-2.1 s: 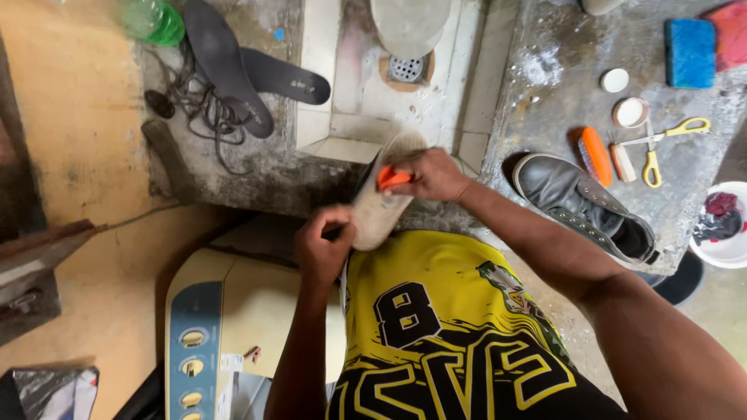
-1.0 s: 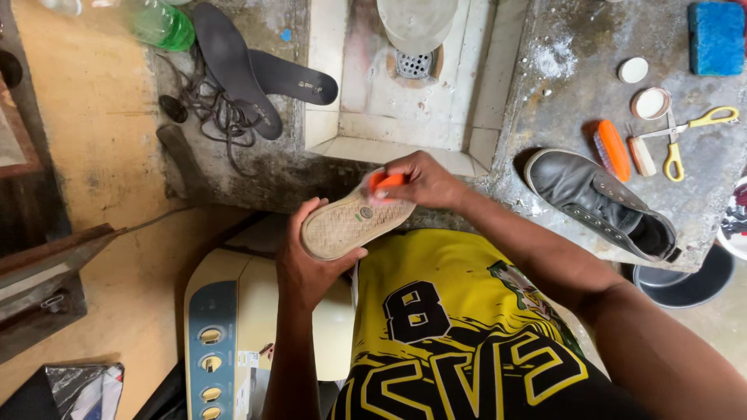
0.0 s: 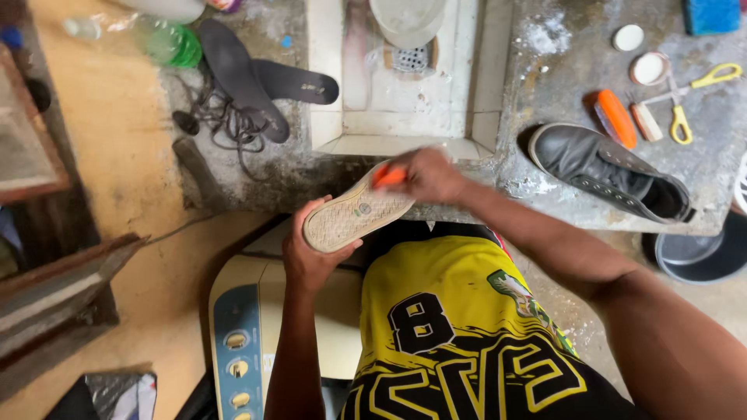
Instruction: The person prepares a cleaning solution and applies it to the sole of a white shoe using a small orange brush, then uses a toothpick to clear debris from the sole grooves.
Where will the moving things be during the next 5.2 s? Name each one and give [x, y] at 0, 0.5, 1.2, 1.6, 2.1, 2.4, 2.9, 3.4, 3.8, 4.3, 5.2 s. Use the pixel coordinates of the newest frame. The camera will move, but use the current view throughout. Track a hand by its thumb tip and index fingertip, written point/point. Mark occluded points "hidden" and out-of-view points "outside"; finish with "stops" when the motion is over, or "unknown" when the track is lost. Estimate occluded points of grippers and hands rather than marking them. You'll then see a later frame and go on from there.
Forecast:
shoe with white sole: [362, 210] [365, 210] [379, 186] [380, 187] [376, 193] [389, 201] [369, 205] [382, 207] [381, 208] [375, 214] [383, 216]
small orange scrub brush: [390, 176] [411, 192] [404, 75] [406, 144] [407, 173] [422, 153] [408, 202] [424, 144] [392, 163] [404, 170] [412, 146]
left hand: [357, 241]/[319, 198] [357, 240]/[324, 196] [371, 221]/[338, 180] [373, 215]/[343, 174] [371, 218]/[340, 181] [377, 237]/[344, 195] [361, 236]/[329, 198] [369, 241]/[337, 201] [374, 238]/[340, 199] [365, 247]/[332, 210] [372, 246]/[338, 207]
right hand: [381, 204]/[380, 192] [408, 200]/[401, 188] [396, 96]/[396, 93] [392, 170]/[393, 159] [401, 183]/[399, 173] [412, 177]/[412, 171] [407, 209]/[407, 198] [401, 170]/[406, 162] [388, 191]/[389, 176] [399, 172]/[399, 161] [402, 164]/[406, 152]

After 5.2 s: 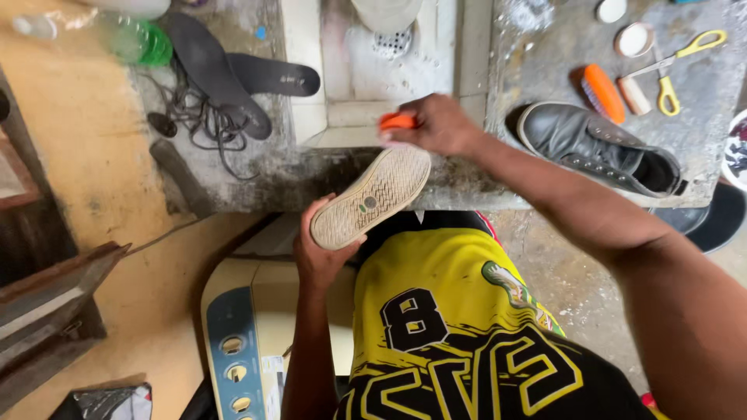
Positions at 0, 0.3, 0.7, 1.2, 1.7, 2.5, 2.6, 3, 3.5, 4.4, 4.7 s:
shoe with white sole: [371, 198] [369, 191] [360, 197] [355, 177] [371, 171] [344, 174] [362, 159] [351, 175] [360, 171] [352, 193] [351, 183]
small orange scrub brush: [398, 123] [422, 115] [367, 163] [379, 168] [445, 66] [373, 165] [411, 131] [387, 162] [420, 141] [347, 177] [347, 163]
left hand: [362, 230]/[324, 191] [359, 228]/[322, 190] [369, 216]/[330, 175] [364, 208]/[327, 163] [362, 209]/[326, 160] [351, 200]/[315, 153] [350, 197]/[314, 149] [347, 204]/[313, 156] [347, 208]/[316, 158] [354, 217]/[325, 159] [354, 211]/[323, 152]
right hand: [389, 143]/[392, 129] [404, 120]/[409, 107] [369, 183]/[367, 171] [378, 184]/[376, 171] [448, 78]/[461, 78] [374, 175]/[369, 163] [388, 160]/[380, 150] [391, 179]/[391, 166] [399, 162]/[407, 150] [344, 190]/[341, 173] [344, 182]/[348, 163]

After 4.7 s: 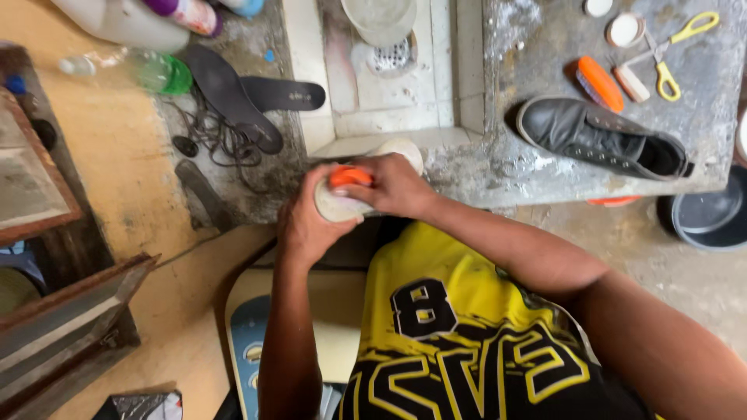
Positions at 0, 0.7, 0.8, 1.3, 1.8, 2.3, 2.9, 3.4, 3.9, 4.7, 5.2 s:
shoe with white sole: [355, 196] [366, 189] [358, 196] [373, 187] [371, 187] [360, 197] [359, 196] [372, 185] [364, 189] [386, 182] [364, 174]
small orange scrub brush: [350, 177] [361, 154] [345, 164] [383, 157] [387, 161] [346, 178] [352, 166] [386, 158] [367, 162] [399, 148] [384, 179]
left hand: [359, 222]/[327, 169] [372, 214]/[338, 158] [372, 215]/[338, 157] [363, 218]/[342, 159] [362, 219]/[344, 160] [364, 218]/[341, 159] [365, 219]/[348, 162] [357, 218]/[345, 156] [361, 219]/[345, 154] [391, 215]/[366, 151] [381, 203]/[352, 144]
right hand: [348, 194]/[351, 178] [347, 178]/[356, 162] [343, 188]/[353, 165] [381, 174]/[381, 156] [385, 181]/[387, 166] [356, 198]/[361, 181] [364, 189]/[363, 168] [382, 180]/[382, 163] [366, 188]/[368, 169] [385, 164]/[407, 161] [385, 200]/[382, 173]

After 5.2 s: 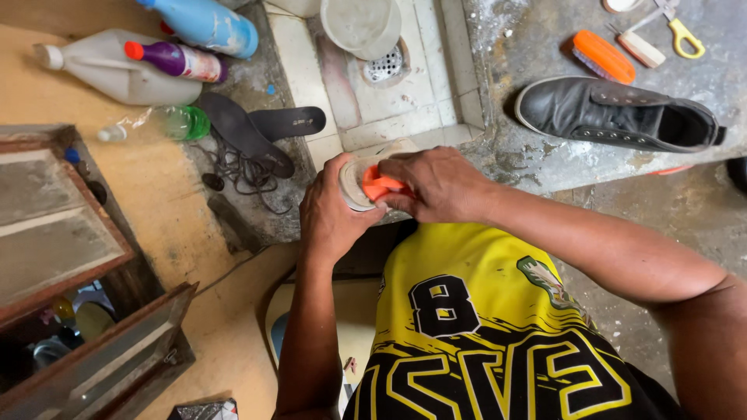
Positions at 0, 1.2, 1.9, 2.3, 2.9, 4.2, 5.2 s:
shoe with white sole: [364, 181] [370, 176] [369, 198] [361, 206] [369, 180] [363, 181] [356, 189]
small orange scrub brush: [381, 183] [373, 199] [370, 155] [362, 184] [366, 200] [367, 40] [354, 195]
left hand: [385, 207]/[348, 154] [369, 222]/[338, 170] [370, 228]/[337, 177] [372, 222]/[340, 173] [366, 223]/[337, 174] [363, 218]/[329, 169] [355, 225]/[319, 185]
right hand: [383, 203]/[378, 177] [384, 220]/[380, 204] [364, 176]/[360, 158] [362, 204]/[362, 185] [377, 213]/[380, 193] [354, 34]/[357, 41] [353, 213]/[346, 200]

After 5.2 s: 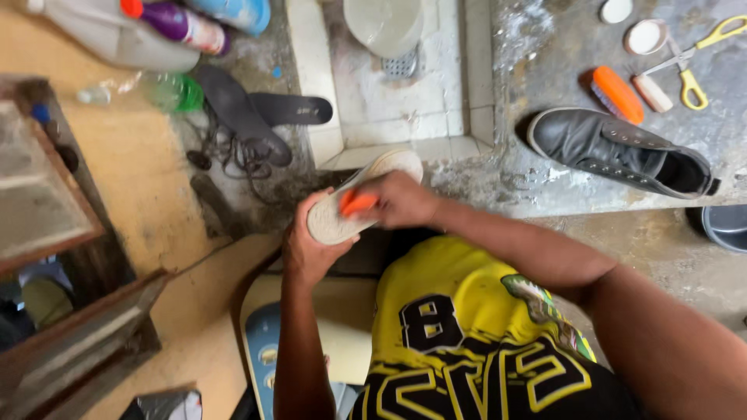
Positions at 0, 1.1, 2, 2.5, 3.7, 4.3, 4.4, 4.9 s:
shoe with white sole: [361, 196] [350, 219] [347, 192] [348, 212] [354, 225] [357, 196] [363, 179] [376, 160]
small orange scrub brush: [358, 203] [365, 185] [337, 119] [360, 183] [359, 190] [402, 120] [409, 97] [365, 99]
left hand: [355, 232]/[324, 188] [358, 241]/[321, 206] [353, 230]/[312, 188] [353, 241]/[312, 201] [363, 244]/[318, 215] [356, 250]/[306, 220] [355, 235]/[307, 208] [379, 202]/[324, 167]
right hand: [356, 221]/[349, 207] [366, 203]/[365, 195] [334, 141]/[327, 138] [359, 200]/[354, 187] [361, 192]/[352, 184] [409, 130]/[392, 124] [414, 124]/[404, 111] [378, 140]/[359, 100]

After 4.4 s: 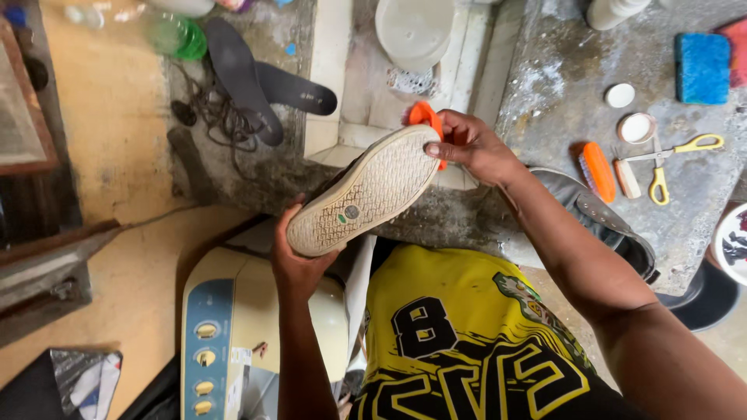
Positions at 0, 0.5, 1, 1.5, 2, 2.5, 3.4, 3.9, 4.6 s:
shoe with white sole: [363, 191] [386, 179] [350, 187] [339, 192] [322, 208] [333, 206] [333, 210] [331, 205] [334, 214]
small orange scrub brush: [427, 123] [390, 118] [398, 38] [378, 87] [340, 180] [382, 149] [363, 184] [361, 194] [336, 185]
left hand: [341, 244]/[298, 207] [373, 217]/[328, 171] [328, 189]/[312, 156] [301, 206]/[290, 183] [295, 218]/[279, 200] [284, 231]/[270, 215] [293, 235]/[283, 213] [330, 225]/[286, 197] [351, 247]/[289, 182]
right hand: [426, 150]/[418, 134] [393, 161]/[382, 116] [406, 58]/[403, 51] [369, 97]/[367, 93] [343, 192]/[338, 180] [375, 147]/[376, 152] [357, 210]/[358, 196] [363, 210]/[352, 198] [340, 206]/[339, 194]

